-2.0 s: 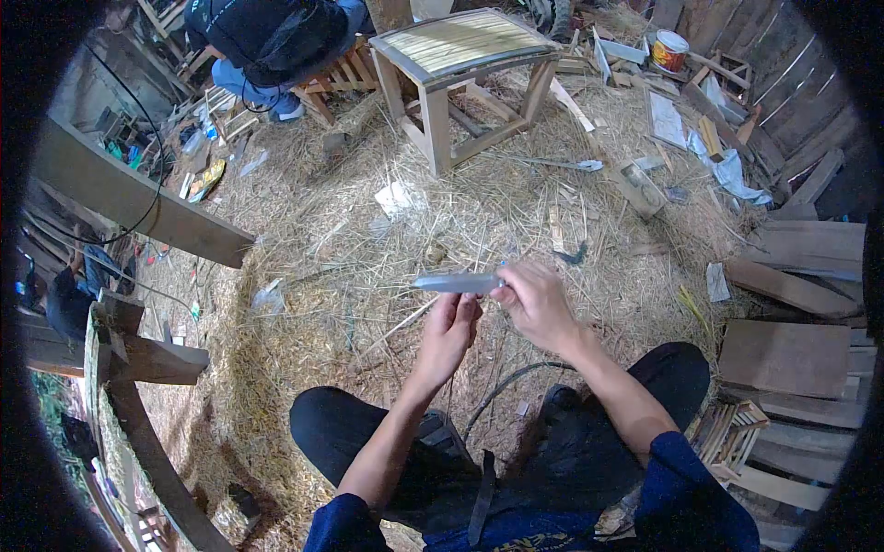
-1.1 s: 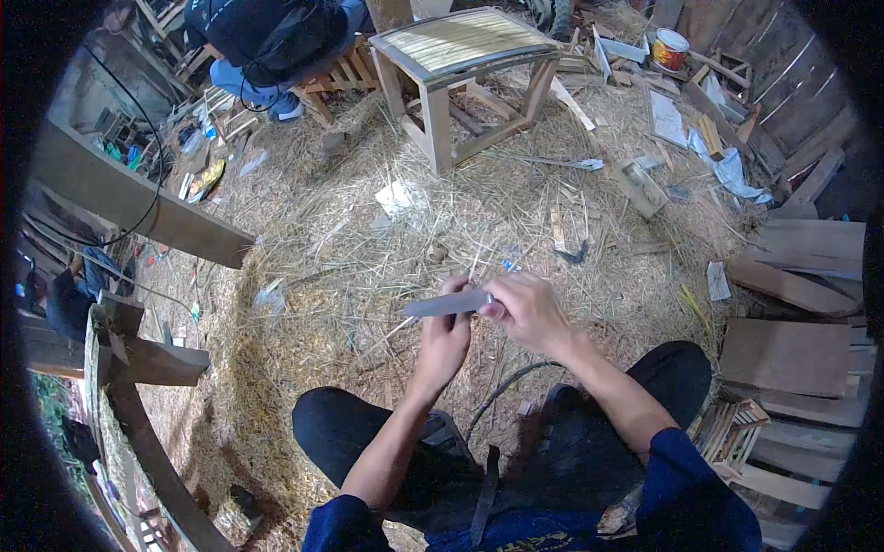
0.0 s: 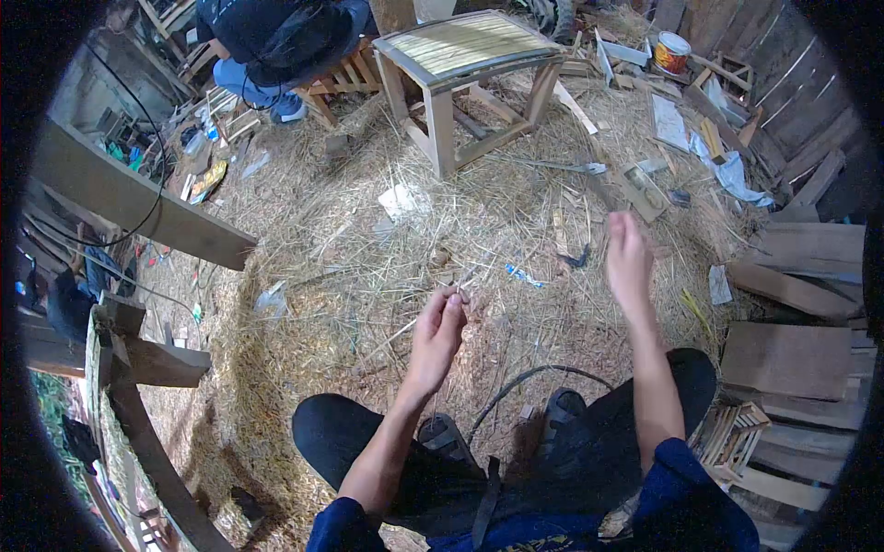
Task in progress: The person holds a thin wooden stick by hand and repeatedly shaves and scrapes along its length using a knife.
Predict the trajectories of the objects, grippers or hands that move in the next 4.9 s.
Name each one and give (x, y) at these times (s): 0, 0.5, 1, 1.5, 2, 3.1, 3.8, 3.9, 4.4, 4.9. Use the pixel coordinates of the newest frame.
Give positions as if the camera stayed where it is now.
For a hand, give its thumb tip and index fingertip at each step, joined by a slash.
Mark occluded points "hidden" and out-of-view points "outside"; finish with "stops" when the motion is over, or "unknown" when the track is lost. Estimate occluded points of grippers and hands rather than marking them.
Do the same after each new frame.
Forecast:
knife with steel blade: (609, 203) (484, 293) (591, 194) (498, 272) (502, 272) (484, 292) (497, 291) (502, 281) (516, 254) (485, 295)
thin wooden stick: (461, 276) (482, 272) (522, 274) (464, 284) (423, 236) (504, 213) (518, 217) (513, 215) (492, 210) (521, 222)
left hand: (459, 298)/(468, 302) (481, 301)/(488, 303) (494, 313)/(495, 307) (466, 304)/(472, 293) (446, 276)/(448, 259) (484, 298)/(491, 297) (487, 299)/(490, 288) (488, 299)/(492, 291) (475, 287)/(480, 275) (487, 300)/(488, 279)
right hand: (615, 213)/(612, 224) (500, 304)/(513, 291) (598, 220)/(602, 222) (509, 299)/(516, 292) (493, 306)/(495, 308) (500, 304)/(510, 294) (511, 299)/(522, 282) (526, 275)/(531, 267) (524, 266)/(533, 270) (496, 313)/(507, 287)

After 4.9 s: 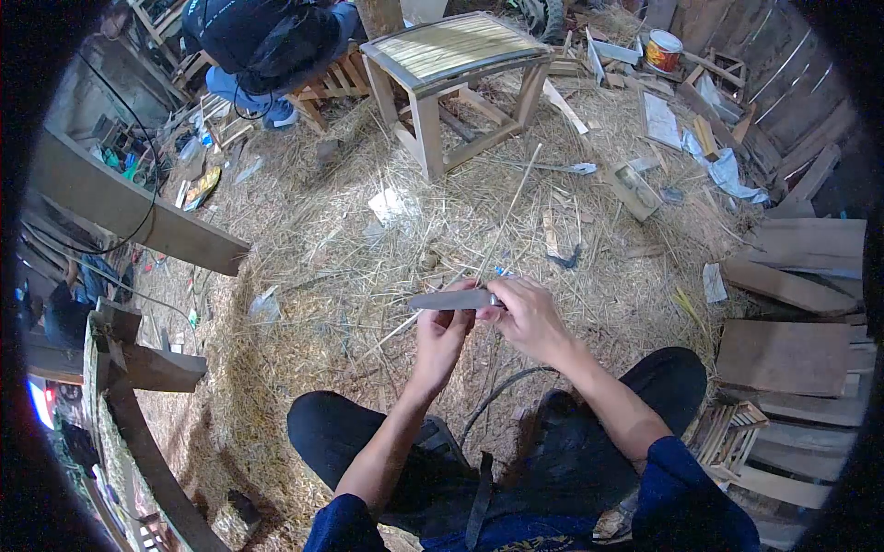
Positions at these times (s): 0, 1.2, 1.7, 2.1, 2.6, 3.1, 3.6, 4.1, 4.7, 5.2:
knife with steel blade: (467, 298) (487, 284) (495, 274) (552, 219) (476, 284) (530, 229) (472, 300) (487, 281) (508, 244) (471, 307)
thin wooden stick: (503, 225) (499, 219) (500, 218) (498, 231) (467, 260) (466, 309) (469, 293) (465, 297) (458, 285) (483, 286)
left hand: (469, 303)/(470, 282) (469, 300)/(470, 279) (469, 298)/(472, 280) (468, 302)/(476, 290) (457, 293)/(467, 286) (466, 302)/(480, 294) (467, 303)/(473, 297) (468, 301)/(473, 301) (458, 296)/(462, 275) (466, 308)/(475, 288)
right hand: (477, 317)/(489, 290) (500, 296)/(512, 271) (511, 272)/(529, 259) (557, 233)/(572, 224) (493, 291)/(509, 276) (536, 248)/(554, 246) (482, 312)/(498, 293) (499, 292)/(517, 275) (519, 259)/(530, 263) (482, 318)/(498, 296)

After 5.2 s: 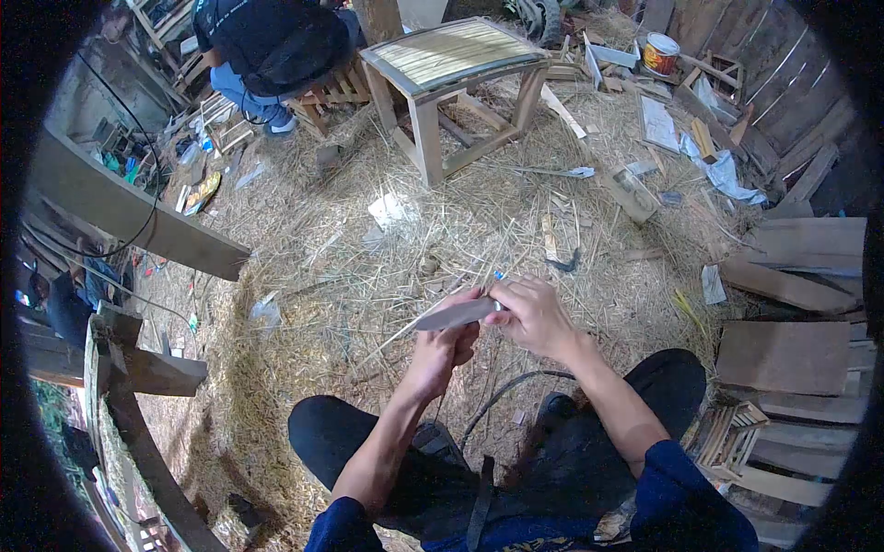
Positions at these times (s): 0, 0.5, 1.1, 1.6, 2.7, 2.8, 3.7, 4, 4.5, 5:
knife with steel blade: (471, 310) (536, 229) (463, 305) (528, 240) (523, 249) (515, 261) (467, 304) (473, 314) (538, 241) (524, 218)
thin wooden stick: (482, 290) (482, 301) (470, 294) (479, 300) (419, 206) (416, 198) (490, 224) (512, 225) (512, 236) (472, 243)
left hand: (466, 311)/(475, 292) (470, 318)/(483, 299) (456, 307)/(464, 286) (467, 309)/(474, 290) (456, 298)/(449, 272) (465, 297)/(461, 279) (468, 305)/(473, 300) (479, 319)/(483, 310) (475, 320)/(478, 324) (441, 329)/(447, 323)
right hand: (481, 321)/(497, 300) (547, 242)/(554, 240) (475, 319)/(493, 300) (537, 251)/(544, 250) (509, 279)/(509, 283) (499, 294)/(497, 303) (479, 316)/(488, 299) (486, 327)/(495, 294) (546, 254)/(561, 237) (536, 235)/(542, 230)

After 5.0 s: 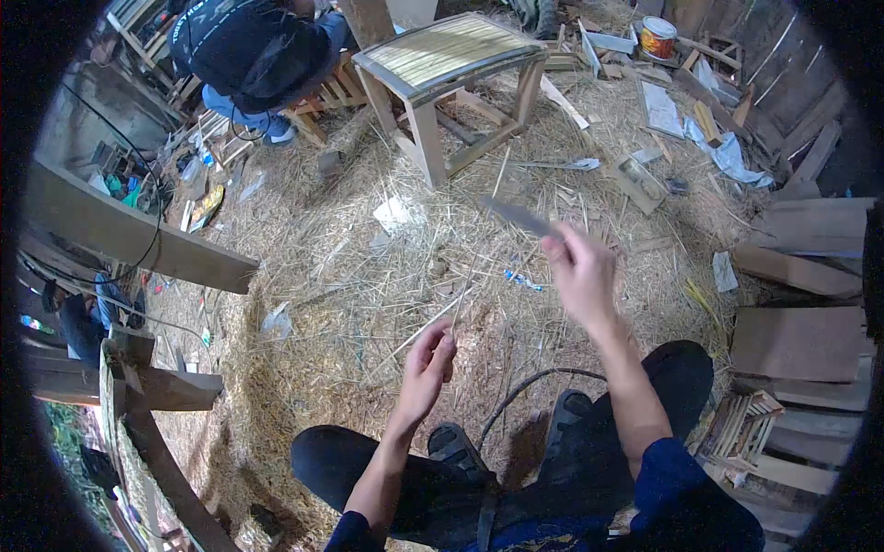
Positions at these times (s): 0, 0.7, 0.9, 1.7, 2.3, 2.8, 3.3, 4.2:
knife with steel blade: (529, 222) (517, 233) (496, 249) (447, 321) (461, 329) (548, 216) (447, 327) (451, 326)
thin wooden stick: (478, 248) (512, 271) (509, 249) (475, 266) (488, 270) (488, 289) (469, 277) (465, 299)
left hand: (451, 338)/(457, 331) (474, 345)/(479, 322) (466, 337)/(472, 320) (452, 328)/(463, 320) (463, 335)/(467, 316) (463, 338)/(472, 322) (452, 327)/(458, 306) (452, 329)/(455, 307)
right hand: (542, 240)/(548, 233) (520, 252)/(527, 239) (504, 268)/(501, 258) (457, 336)/(463, 305) (472, 340)/(477, 302) (544, 236)/(552, 226) (457, 342)/(466, 316) (462, 339)/(469, 312)

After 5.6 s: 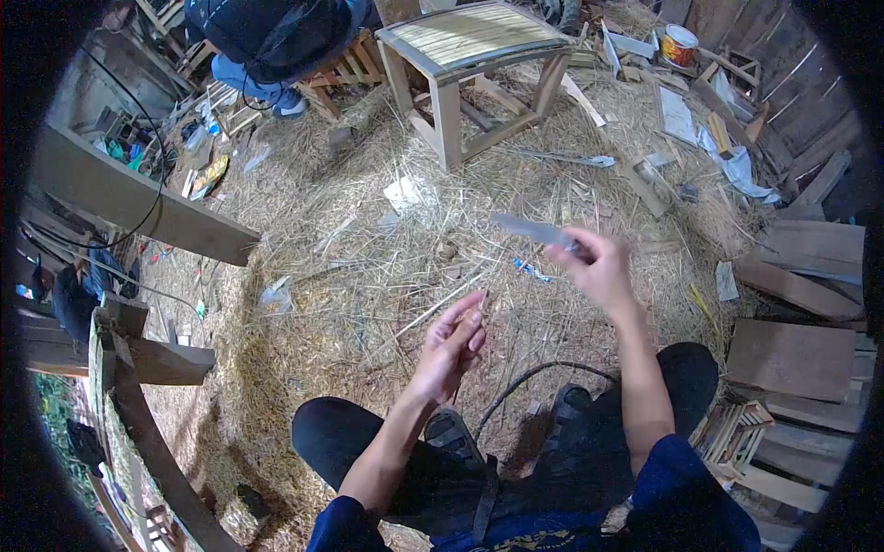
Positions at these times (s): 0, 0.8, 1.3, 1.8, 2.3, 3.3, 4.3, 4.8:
knife with steel blade: (547, 235) (533, 246) (475, 305) (488, 311) (540, 241) (530, 239) (504, 299) (496, 282)
thin wooden stick: (488, 293) (503, 314) (497, 263) (503, 272) (502, 273) (508, 269) (479, 311) (475, 280)
left hand: (477, 314)/(482, 295) (495, 335)/(505, 324) (474, 319)/(482, 299) (478, 326)/(485, 324) (476, 323)/(484, 300) (466, 314)/(475, 288) (469, 290)/(475, 289) (473, 294)/(476, 286)
right hand: (551, 247)/(559, 236) (534, 259)/(541, 258) (481, 324)/(506, 305) (500, 324)/(522, 300) (544, 256)/(568, 246) (544, 260)/(551, 237) (493, 319)/(498, 330) (503, 305)/(503, 280)

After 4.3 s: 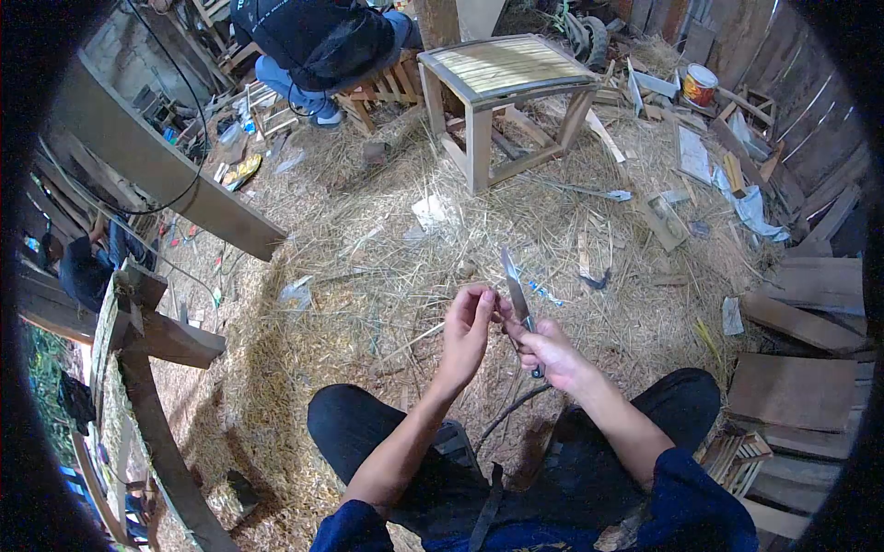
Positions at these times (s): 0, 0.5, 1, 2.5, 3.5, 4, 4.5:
knife with steel blade: (521, 306) (515, 289) (502, 315) (558, 254) (507, 299) (515, 306) (625, 217)
thin wooden stick: (497, 315) (496, 285) (527, 269) (533, 290) (511, 285) (524, 285) (531, 307)
left hand: (490, 293)/(496, 293) (493, 298)/(496, 292) (501, 314)/(507, 297) (510, 320)/(519, 300) (501, 309)/(510, 301) (509, 314)/(517, 313) (520, 328)/(529, 313)
right hand: (509, 323)/(513, 335) (520, 309)/(521, 289) (509, 331)/(521, 301) (563, 265)/(556, 249) (515, 312)/(517, 285) (526, 319)/(526, 292) (628, 233)/(624, 219)

